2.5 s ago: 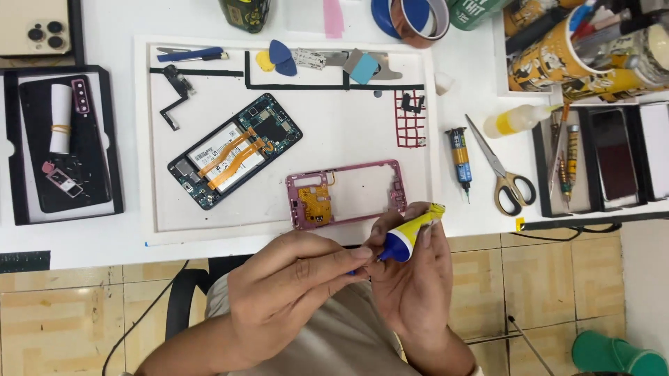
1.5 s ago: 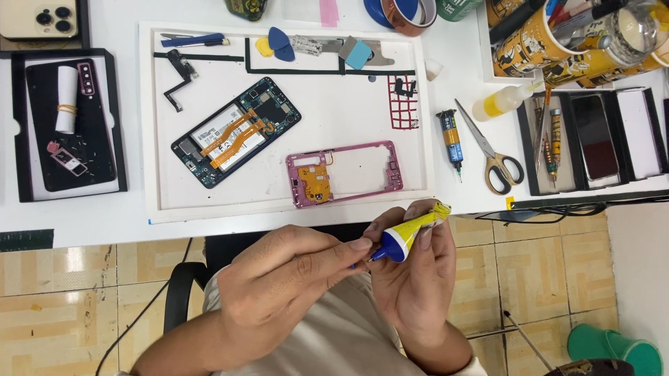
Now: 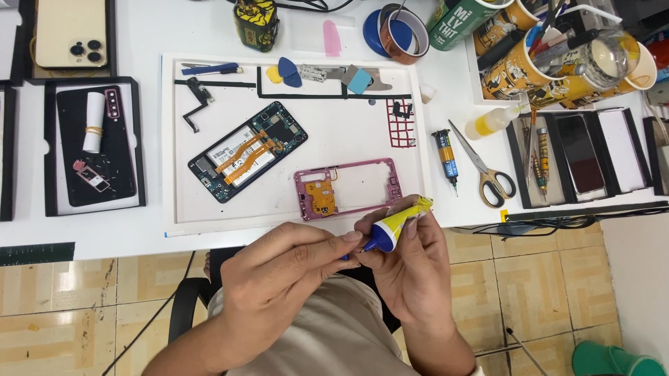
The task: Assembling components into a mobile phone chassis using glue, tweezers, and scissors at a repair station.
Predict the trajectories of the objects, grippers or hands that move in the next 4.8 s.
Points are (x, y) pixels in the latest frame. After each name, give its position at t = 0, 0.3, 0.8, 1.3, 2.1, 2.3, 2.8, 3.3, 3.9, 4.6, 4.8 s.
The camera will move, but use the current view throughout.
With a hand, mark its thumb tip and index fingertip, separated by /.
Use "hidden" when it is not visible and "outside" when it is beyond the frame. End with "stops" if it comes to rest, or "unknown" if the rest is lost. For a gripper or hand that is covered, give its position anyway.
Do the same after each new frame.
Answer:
yellow glue tube with blue nozzle: (395, 225) (396, 225) (390, 145) hidden hidden hidden hidden hidden hidden hidden hidden
small blue glue cap: (345, 257) (346, 253) (341, 168) hidden hidden hidden hidden hidden hidden hidden hidden
metal precision knife with orange-taped handle: hidden hidden hidden hidden (585, 135) (538, 207) (373, 115) (373, 118) stops
left hand: (344, 260)/(350, 235) (341, 255)/(350, 229) (350, 212)/(315, 134) (350, 231)/(323, 164) (344, 201)/(327, 158) (329, 187)/(310, 156) (314, 165)/(304, 150) (315, 165)/(305, 152) (319, 167)/(308, 154) (306, 162)/(310, 156) (314, 169)/(309, 158)
right hand: (411, 223)/(395, 208) (410, 224)/(393, 212) (385, 147)/(383, 145) (601, 33)/(588, 42) (573, 165)/(571, 181) (552, 201)/(544, 202) (340, 134)/(346, 133) (337, 138)/(342, 137) (337, 138)/(343, 137) (343, 130)/(351, 134) (345, 133)/(352, 138)

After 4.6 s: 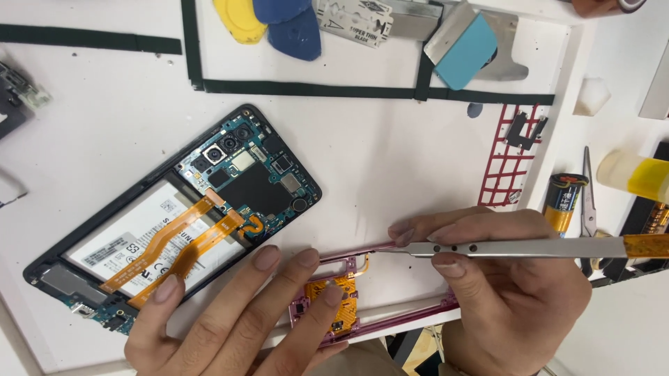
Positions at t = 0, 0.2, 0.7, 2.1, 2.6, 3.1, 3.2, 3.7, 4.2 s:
metal precision knife with orange-taped handle: (538, 249) (534, 252) (522, 262) (517, 250) stops
left hand: (330, 302)/(338, 283) (344, 309)/(335, 280) (341, 306)/(336, 284) (322, 307)/(333, 262) (319, 309)/(333, 262) (316, 302)/(335, 261) stops
right hand: (437, 252)/(445, 240) (437, 253)/(442, 243) (417, 251)/(431, 248) (426, 238)/(443, 234) (422, 234)/(442, 234) (419, 237)/(440, 231) (428, 233)/(445, 235) (418, 238)/(439, 231) (422, 241)/(441, 231)

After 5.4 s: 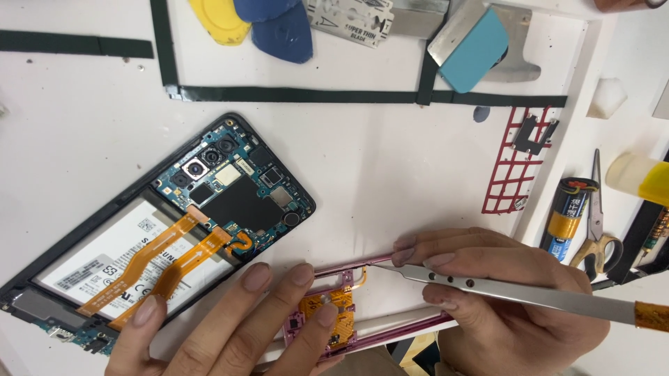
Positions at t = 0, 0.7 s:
metal precision knife with orange-taped handle: (530, 296) outside
left hand: (316, 338)/(330, 293) outside
right hand: (426, 274)/(443, 267) outside

